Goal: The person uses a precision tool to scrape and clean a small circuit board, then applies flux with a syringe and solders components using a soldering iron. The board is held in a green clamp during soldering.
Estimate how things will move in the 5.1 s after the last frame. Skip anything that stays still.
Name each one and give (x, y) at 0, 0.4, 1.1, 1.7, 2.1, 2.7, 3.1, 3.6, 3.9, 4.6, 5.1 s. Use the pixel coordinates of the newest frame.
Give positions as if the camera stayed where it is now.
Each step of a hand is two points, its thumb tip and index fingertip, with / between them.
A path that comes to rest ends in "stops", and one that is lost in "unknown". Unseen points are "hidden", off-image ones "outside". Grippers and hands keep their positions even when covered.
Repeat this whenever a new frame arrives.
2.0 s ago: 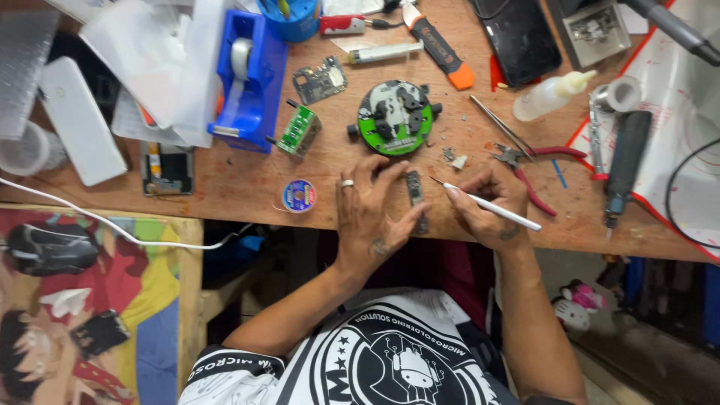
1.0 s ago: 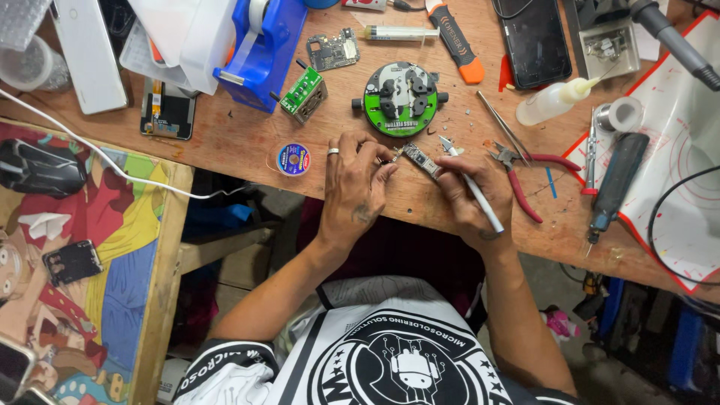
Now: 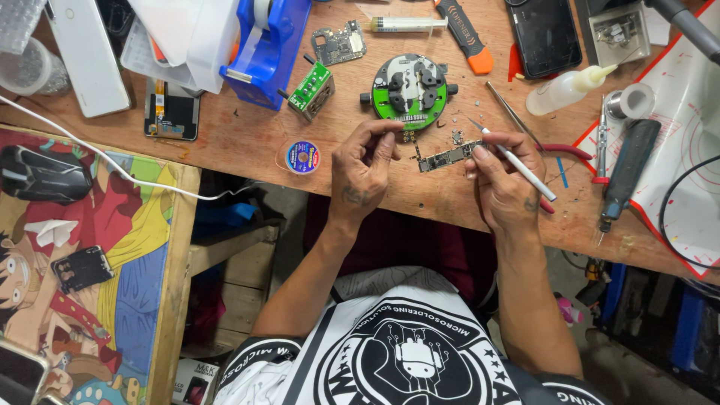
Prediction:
narrow phone circuit board: (448, 158) (450, 161) (441, 158) (443, 161) (438, 167) stops
silver precision knife: (515, 162) (518, 166) (506, 174) (515, 166) (506, 169) (495, 175) (496, 179) (508, 188) (505, 188) (501, 190) (497, 189)
left hand: (393, 135)/(400, 125) (393, 134)/(390, 120) (417, 22)/outside (406, 145)/(413, 129) (400, 145)/(405, 129) (397, 142)/(401, 128) (398, 146)/(401, 127) (405, 154)/(403, 167) (405, 154)/(404, 167) (414, 156)/(413, 172) (412, 153)/(411, 156)
right hand: (480, 150)/(489, 136) (482, 154)/(491, 139) (466, 157)/(478, 145) (475, 157)/(484, 139) (463, 165)/(481, 140) (449, 174)/(470, 149) (453, 180)/(473, 157) (474, 165)/(474, 157) (469, 168)/(475, 157) (455, 172)/(472, 158) (460, 161)/(468, 154)

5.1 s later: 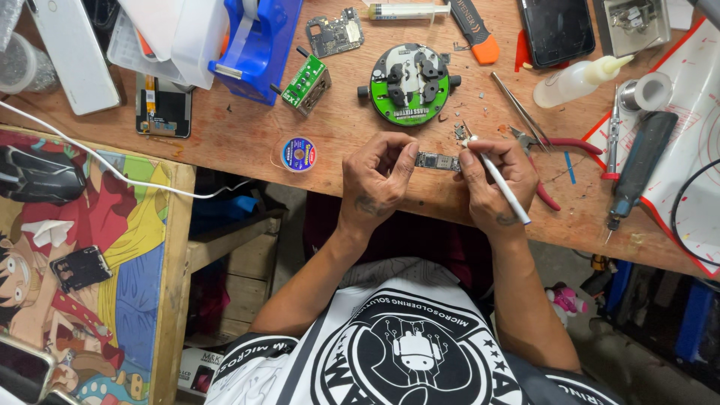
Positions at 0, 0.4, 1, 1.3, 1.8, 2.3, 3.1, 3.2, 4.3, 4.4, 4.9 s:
silver precision knife: (501, 180) (495, 182) (503, 175) (497, 178) (501, 198) (460, 217) (466, 210) (468, 211) (457, 215) stops
left hand: (416, 145)/(415, 147) (439, 163)/(427, 155) (416, 158)/(423, 141) (412, 158)/(417, 146) (415, 170)/(406, 157) (416, 171)/(410, 162) stops
right hand: (465, 152)/(472, 145) (461, 155)/(468, 145) (472, 149)/(479, 139) (465, 151)/(472, 140) (481, 176)/(489, 153) (436, 189)/(450, 193) (441, 184)/(454, 189) (441, 185)/(456, 192) (434, 188)/(446, 191) stops

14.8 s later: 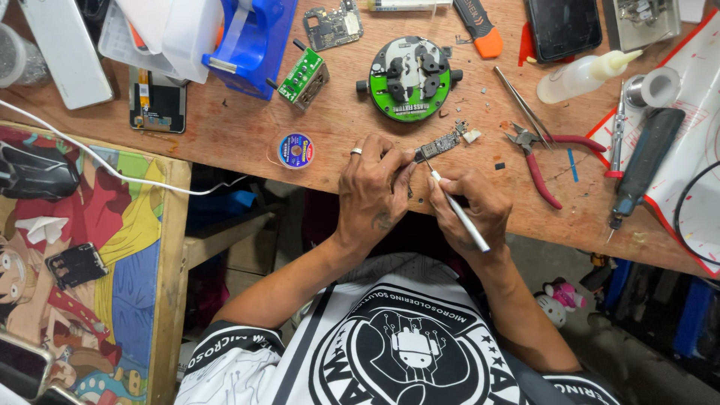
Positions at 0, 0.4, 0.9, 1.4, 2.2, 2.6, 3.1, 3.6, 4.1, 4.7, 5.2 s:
silver precision knife: (457, 207) (458, 207) (458, 207) (457, 209) (521, 178) (469, 178) (478, 173) (521, 160) (522, 161) (578, 169) (509, 138)
left hand: (411, 166)/(409, 156) (410, 167)/(406, 157) (410, 167)/(408, 157) (412, 166)/(408, 157) (426, 159)/(416, 150) (425, 165)/(415, 140) (429, 157)/(424, 150) (409, 138)/(414, 135) (404, 147)/(410, 142) (412, 152)/(411, 140) (414, 163)/(416, 129)
right hand: (432, 179)/(444, 187) (435, 178)/(447, 186) (434, 179)/(448, 186) (433, 178)/(448, 190) (480, 161)/(484, 148) (449, 153)/(442, 135) (442, 158)/(451, 145) (473, 140)/(492, 129) (473, 147)/(492, 130) (521, 170)/(533, 165) (526, 139)/(549, 134)

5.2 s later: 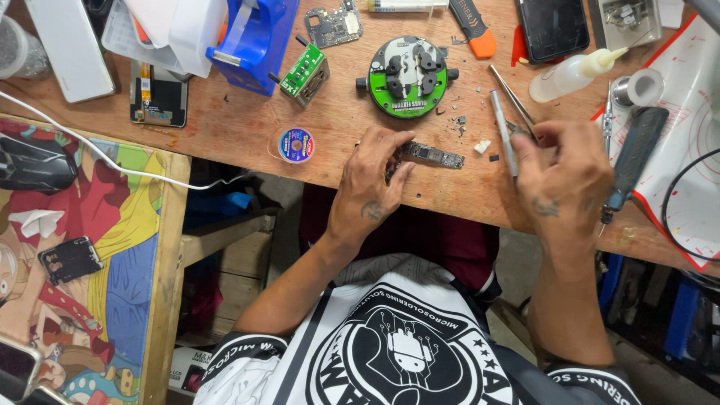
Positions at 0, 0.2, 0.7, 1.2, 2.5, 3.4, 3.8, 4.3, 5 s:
plastic squeeze bottle with yellowish nozzle: (569, 77) (569, 77) (537, 120) (500, 127) (584, 78) stops
small white cotton wad: (481, 146) (481, 146) (481, 146) (481, 146) (481, 146) (450, 143) (424, 145) (416, 145) (417, 144)
right hand: (519, 143)/(541, 138) (546, 106)/(637, 58) (547, 127)/(525, 101) (493, 134)/(496, 112) (574, 117)/(613, 106) (459, 144)/(459, 144) (435, 150)/(436, 140) (425, 161)/(429, 152) (428, 150)/(432, 143)

